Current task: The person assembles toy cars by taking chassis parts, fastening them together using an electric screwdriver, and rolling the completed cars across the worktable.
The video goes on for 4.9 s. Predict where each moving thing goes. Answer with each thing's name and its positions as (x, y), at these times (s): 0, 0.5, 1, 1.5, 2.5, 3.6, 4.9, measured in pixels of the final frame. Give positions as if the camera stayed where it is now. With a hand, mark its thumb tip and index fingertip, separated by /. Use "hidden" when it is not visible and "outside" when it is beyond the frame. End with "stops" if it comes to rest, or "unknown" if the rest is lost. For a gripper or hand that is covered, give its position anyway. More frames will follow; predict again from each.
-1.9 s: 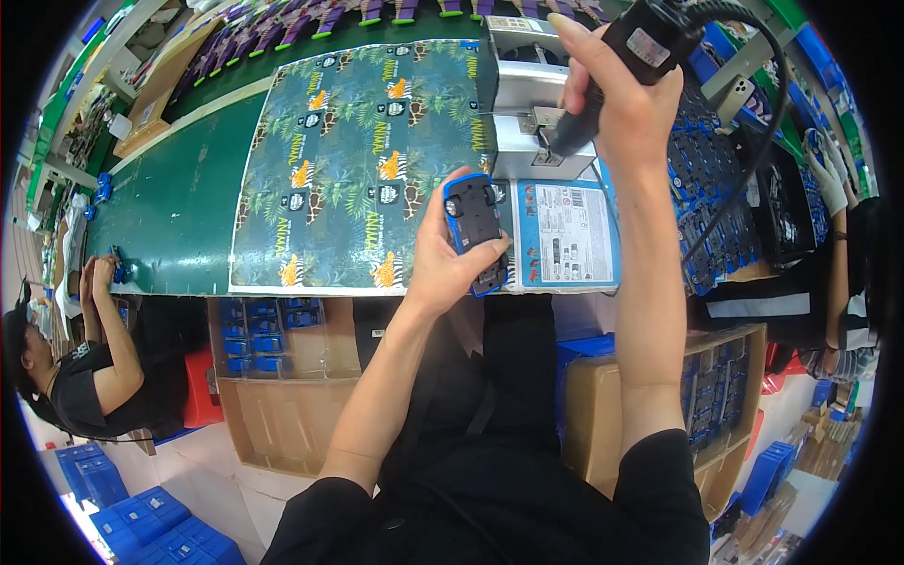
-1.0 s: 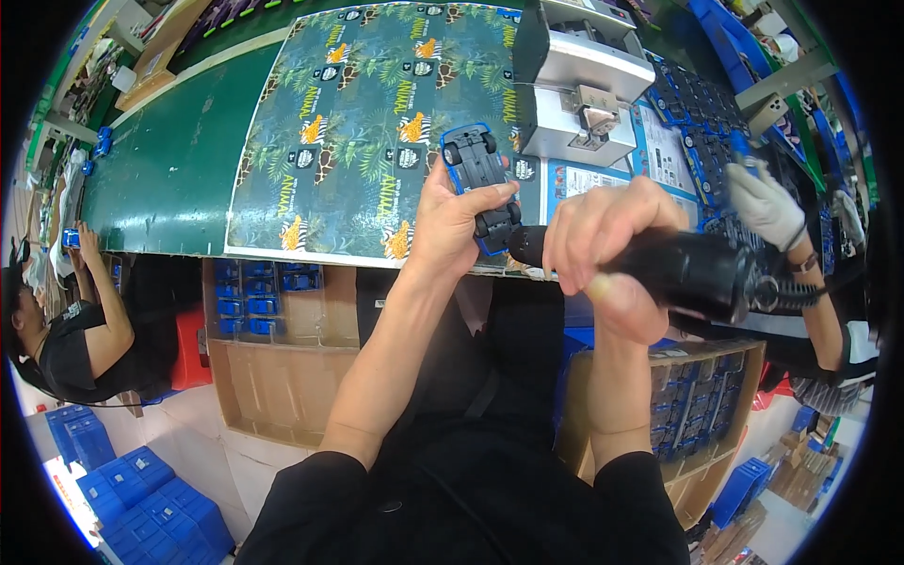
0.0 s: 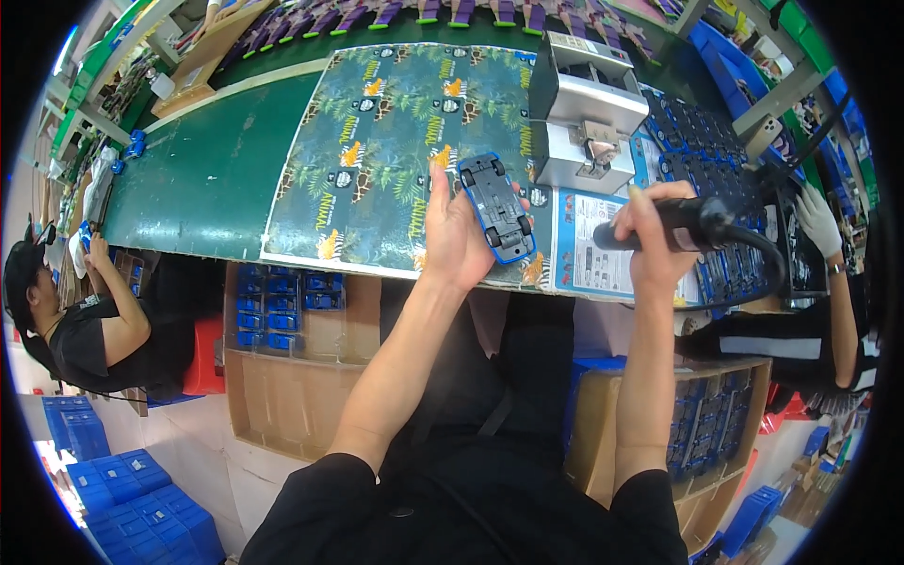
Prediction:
black electric screwdriver: (664, 226) (658, 218) (657, 220) (661, 224) (685, 246) (584, 178) (498, 179)
blue toy car: (497, 208) (472, 185) (399, 149) (350, 167) (348, 189) (344, 261) (341, 226)
left hand: (430, 168)/(503, 168) (471, 163)/(502, 157) (475, 176)/(473, 132) (358, 148)/(390, 144) (434, 163)/(436, 157) (472, 201)/(462, 173) (481, 205)/(468, 178)
right hand: (635, 194)/(650, 197) (616, 194)/(636, 193) (623, 199)/(641, 194) (631, 195)/(643, 194) (681, 217)/(677, 227) (654, 148)/(637, 151) (459, 188)/(485, 161)

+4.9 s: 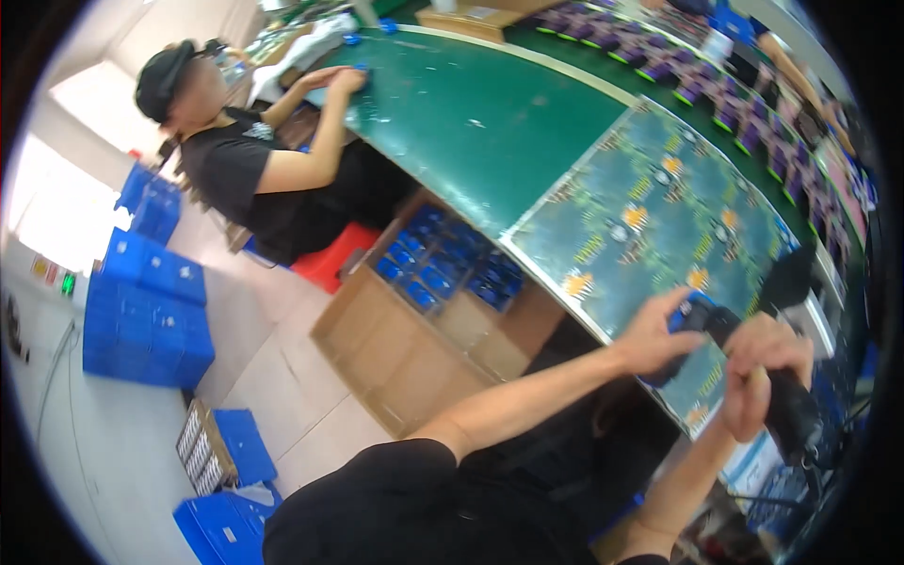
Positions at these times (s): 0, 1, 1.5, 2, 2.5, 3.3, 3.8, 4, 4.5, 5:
black electric screwdriver: (770, 381) (772, 431) (771, 439) (782, 426) hidden (779, 506) (786, 457) (786, 423) (798, 418) (798, 429)
blue toy car: (675, 336) (692, 295) (497, 156) (379, 82) stops
blue toy car: hidden hidden hidden hidden (755, 458) (701, 366) (687, 372) (688, 377) stops
left hand: (701, 342)/(703, 311) (686, 316)/(705, 256) (506, 191)/(499, 126) (566, 250)/(575, 212) (755, 460)/(763, 417) (718, 367)/(718, 346) (710, 367)/(712, 347) (711, 372)/(711, 354) stops
right hand: (750, 368)/(769, 359) (782, 411)/(783, 414) (783, 420)/(784, 420) (763, 401)/(767, 398) (749, 555)/(756, 553) (791, 510)/(796, 493) (812, 475)/(814, 447) (805, 418)/(812, 403) (825, 410)/(823, 404) (815, 419)/(815, 410)

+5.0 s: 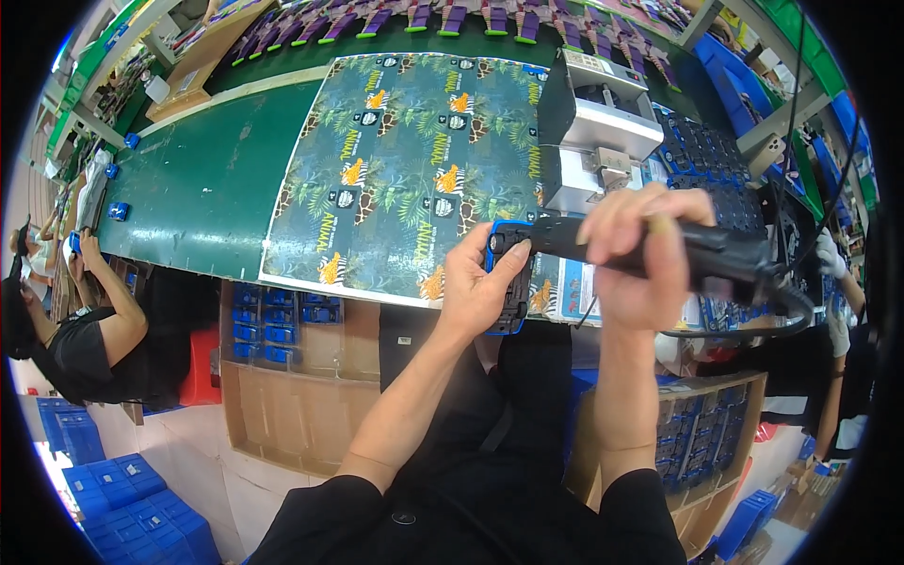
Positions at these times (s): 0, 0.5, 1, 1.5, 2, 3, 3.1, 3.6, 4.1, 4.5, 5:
black electric screwdriver: (657, 250) (708, 172) (713, 240) (666, 256) (639, 266) (741, 194) (730, 173) (695, 162) (635, 266) (610, 273) (622, 289)
blue toy car: (507, 277) (540, 269) (524, 280) (516, 276) (513, 264) (507, 248) (522, 249) (502, 237) (483, 243) (478, 230) (504, 240)
left hand: (524, 247)/(523, 236) (528, 254)/(529, 242) (531, 252)/(528, 240) (537, 253)/(533, 242) (533, 255)/(533, 242) (469, 213)/(464, 192) (491, 231)/(477, 194) (498, 241)/(476, 189) (503, 243)/(479, 189) (503, 243)/(484, 193) (499, 231)/(487, 196)
right hand: (676, 223)/(668, 212) (687, 125)/(697, 131) (749, 203)/(724, 196) (669, 237)/(669, 223) (619, 273)/(643, 246) (762, 158)/(752, 146) (724, 127)/(718, 122) (681, 122)/(669, 135) (630, 237)/(618, 232) (572, 282)/(592, 263) (569, 285)/(584, 264)

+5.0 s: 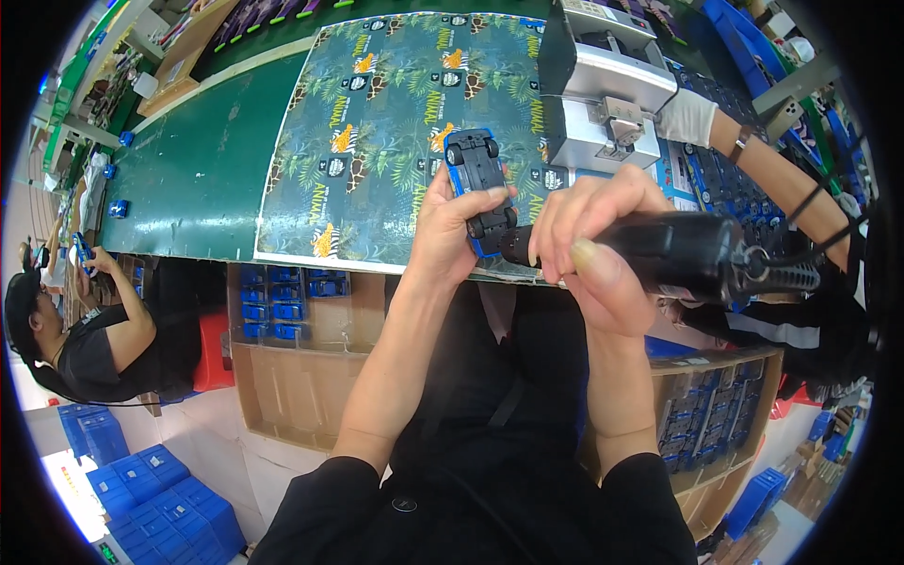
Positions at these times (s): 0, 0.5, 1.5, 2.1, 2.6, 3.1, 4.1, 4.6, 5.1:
black electric screwdriver: (636, 251) (726, 256) (764, 375) (799, 341) (763, 245) (736, 258) (729, 138) (732, 108) (741, 155)
blue toy car: (482, 194) (488, 194) (808, 320) hidden hidden hidden hidden hidden hidden
blue toy car: hidden hidden (719, 256) (550, 213) (541, 256) (551, 255) (521, 220) (530, 225) (538, 222)
left hand: (498, 191)/(485, 155) (512, 180)/(488, 124) (734, 259)/(702, 226) (538, 155)/(565, 165) (562, 223)/(560, 219) (569, 232)/(567, 225) (538, 185)/(539, 177) (546, 189)/(549, 182) (552, 190)/(551, 181)
right hand: (572, 247)/(590, 222) (713, 227)/(718, 223) (718, 388)/(739, 357) (777, 334)/(774, 325) (800, 227)/(785, 208) (742, 244)/(731, 220) (722, 100)/(725, 104) (699, 58)/(704, 70) (735, 99)/(728, 103)

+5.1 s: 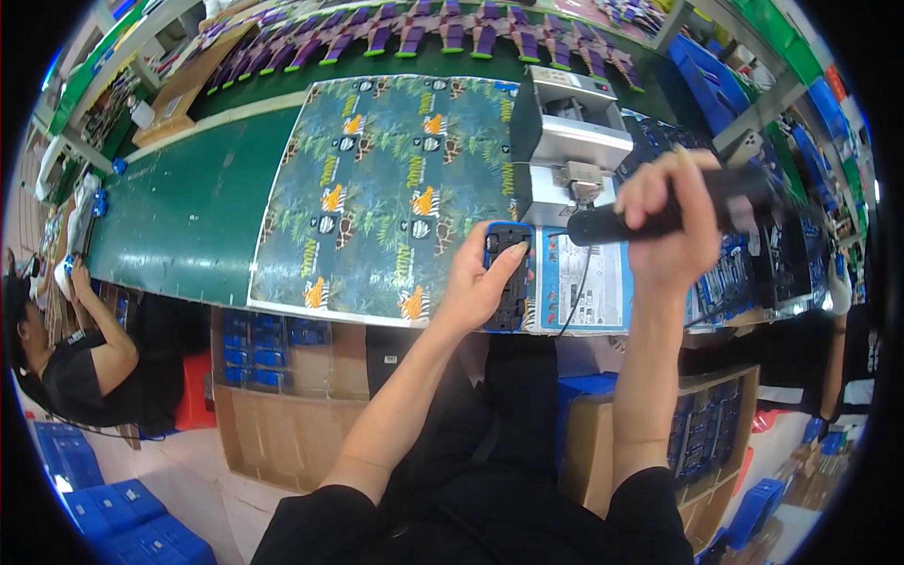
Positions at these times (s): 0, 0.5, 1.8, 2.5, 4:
black electric screwdriver: (678, 208) (618, 250) (669, 177) (629, 315) (687, 316)
blue toy car: (507, 277) (508, 278) (511, 283) (489, 259) (459, 249)
left hand: (519, 248)/(519, 240) (522, 250)/(519, 237) (531, 294)/(516, 216) (512, 257)/(487, 205) (441, 208)/(476, 204)
right hand: (672, 160)/(667, 164) (580, 213)/(600, 213) (635, 134)/(646, 148) (649, 299)/(631, 283) (716, 308)/(703, 295)

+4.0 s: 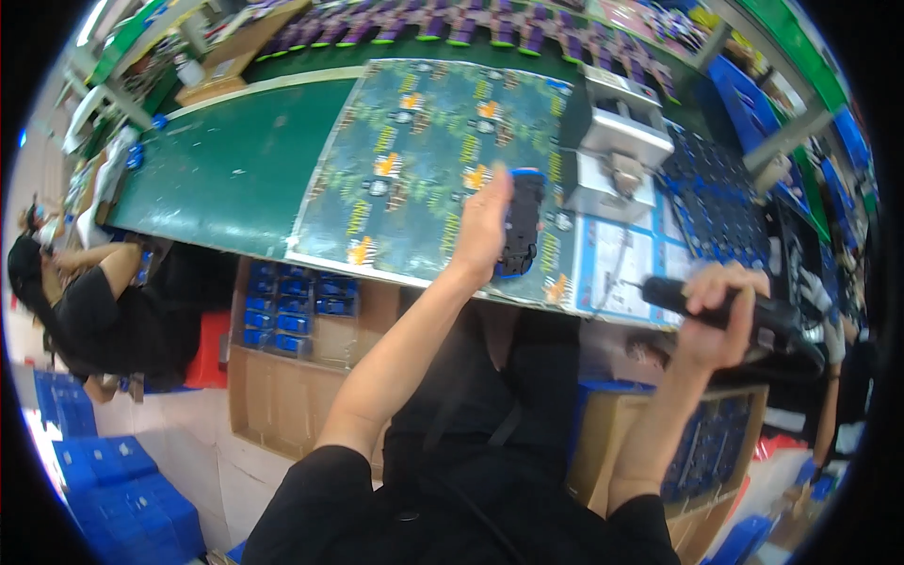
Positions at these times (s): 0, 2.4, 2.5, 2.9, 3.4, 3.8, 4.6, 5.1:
black electric screwdriver: (720, 307) (699, 269) (695, 268) (722, 203) (704, 140) (722, 248) (715, 178) (715, 187)
left hand: (508, 181)/(538, 185) (576, 258)/(576, 257) (578, 260)/(578, 260) (582, 256)/(582, 258) (575, 255)/(576, 253) (576, 257)/(574, 250) (583, 262)/(581, 255) (585, 261)/(582, 253)
right hand: (747, 301)/(736, 289) (745, 265)/(733, 240) (738, 261)/(728, 237) (729, 165)/(732, 166) (673, 105)/(671, 117) (760, 229)/(741, 215) (713, 135)/(711, 140) (711, 143)/(706, 147)

